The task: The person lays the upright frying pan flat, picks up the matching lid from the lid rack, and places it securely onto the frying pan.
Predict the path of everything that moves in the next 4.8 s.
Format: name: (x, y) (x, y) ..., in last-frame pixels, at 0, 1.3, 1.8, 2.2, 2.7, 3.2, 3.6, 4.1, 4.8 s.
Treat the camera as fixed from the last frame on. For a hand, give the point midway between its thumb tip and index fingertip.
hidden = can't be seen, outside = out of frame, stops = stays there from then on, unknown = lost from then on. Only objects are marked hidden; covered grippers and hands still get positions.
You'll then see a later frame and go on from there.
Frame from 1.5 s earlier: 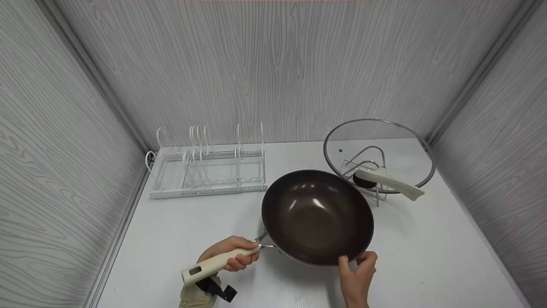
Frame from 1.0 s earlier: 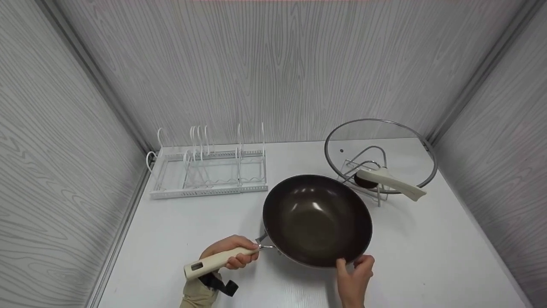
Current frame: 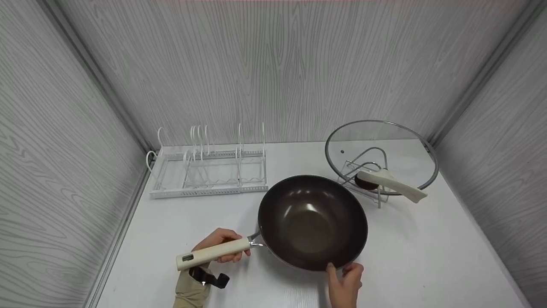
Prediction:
left hand: (241, 241) (234, 235) (234, 233) (230, 233) (237, 250) (245, 263) (256, 263) (272, 242) (306, 185)
right hand: (334, 260) (322, 270) (320, 271) (323, 271) (340, 263) (352, 248) (370, 231) (383, 209) (388, 185)

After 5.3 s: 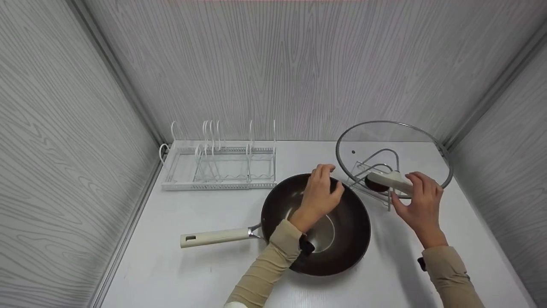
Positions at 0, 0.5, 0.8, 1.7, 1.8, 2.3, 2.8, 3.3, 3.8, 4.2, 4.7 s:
glass lid with cream handle: (394, 160) (394, 160) (394, 160) (394, 160) (393, 160) (394, 160) (394, 159) (400, 152) (407, 145) (418, 140) (424, 137)
left hand: (334, 172) (351, 172) (358, 176) (363, 182) (364, 182) (360, 178) (360, 179) (361, 178) (362, 179) (358, 178) (342, 181)
right hand: (396, 179) (390, 176) (393, 176) (395, 180) (396, 180) (394, 179) (395, 178) (403, 172) (409, 167) (416, 163) (418, 164)

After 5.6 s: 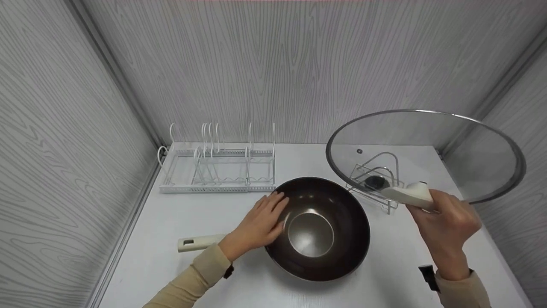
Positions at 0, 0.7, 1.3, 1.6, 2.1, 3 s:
glass lid with cream handle: (426, 157) (405, 172) (393, 180) (387, 182) (372, 187) hidden
left hand: (282, 205) (245, 224) (236, 233) stops
right hand: (417, 190) (403, 206) (394, 214) (392, 219) (391, 224) unknown

